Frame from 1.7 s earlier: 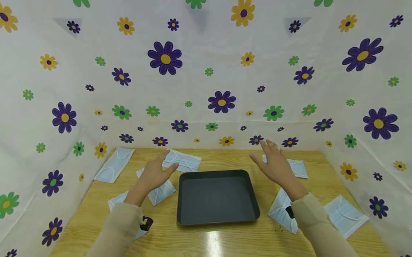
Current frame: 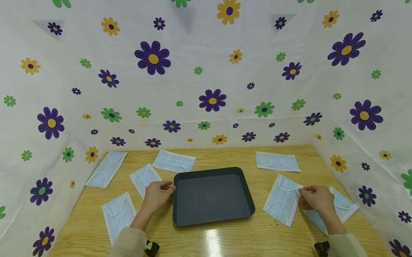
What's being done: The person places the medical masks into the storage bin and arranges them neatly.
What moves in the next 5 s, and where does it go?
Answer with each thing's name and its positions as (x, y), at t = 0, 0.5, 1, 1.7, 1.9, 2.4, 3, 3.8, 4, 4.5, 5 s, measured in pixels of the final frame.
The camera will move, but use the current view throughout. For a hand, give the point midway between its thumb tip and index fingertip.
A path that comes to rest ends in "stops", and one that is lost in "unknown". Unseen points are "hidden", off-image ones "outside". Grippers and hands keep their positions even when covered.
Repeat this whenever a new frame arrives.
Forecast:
light blue medical mask: (283, 199) (283, 199) (282, 199) (285, 201) (284, 200) (286, 198) (284, 194) (277, 187) (272, 185) (258, 183) (245, 186)
right hand: (299, 188) (297, 195) (296, 196) (295, 189) (294, 187) (292, 184) (291, 181) (282, 173) (277, 171) (261, 168) (248, 170)

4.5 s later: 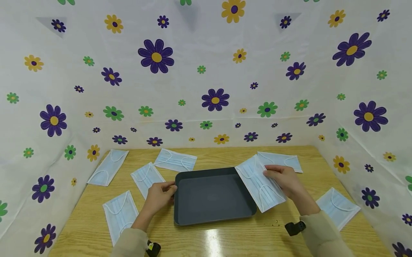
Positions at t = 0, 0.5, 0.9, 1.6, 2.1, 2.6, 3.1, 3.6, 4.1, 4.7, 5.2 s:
light blue medical mask: (261, 183) (248, 186) (241, 190) (231, 193) (225, 195) (224, 193) (219, 194) (217, 195) stops
right hand: (263, 169) (250, 171) (241, 174) (228, 177) (220, 179) (223, 179) (217, 180) (216, 180) (216, 179) (216, 179) (220, 172)

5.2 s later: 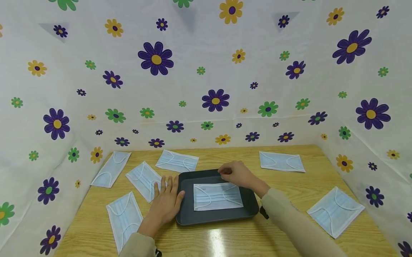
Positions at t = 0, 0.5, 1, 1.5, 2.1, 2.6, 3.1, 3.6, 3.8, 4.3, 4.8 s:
right hand: (222, 173) (246, 162) (268, 163) (284, 166) (295, 170) (301, 169) (297, 170) (297, 171) (297, 169) (300, 169) (302, 167)

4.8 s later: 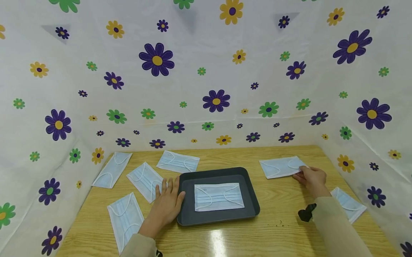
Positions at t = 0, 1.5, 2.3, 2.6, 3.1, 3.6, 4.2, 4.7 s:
light blue medical mask: (283, 167) (280, 170) (264, 169) (256, 173) (241, 179) (230, 186) (224, 192) (222, 195)
right hand: (303, 167) (288, 160) (267, 157) (256, 160) (239, 164) (226, 171) (218, 178) (214, 181)

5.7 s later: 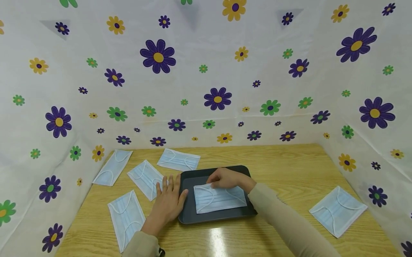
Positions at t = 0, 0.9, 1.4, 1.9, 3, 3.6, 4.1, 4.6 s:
right hand: (210, 184) (212, 180) (222, 183) (221, 182) (230, 171) (272, 168) (294, 173) (320, 179)

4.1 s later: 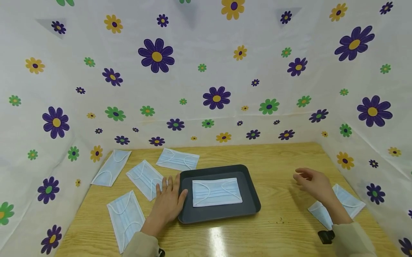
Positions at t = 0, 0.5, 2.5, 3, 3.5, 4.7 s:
light blue medical mask: (337, 207) (337, 207) hidden (336, 207) (327, 203) (296, 185)
right hand: (293, 171) (319, 177) unknown

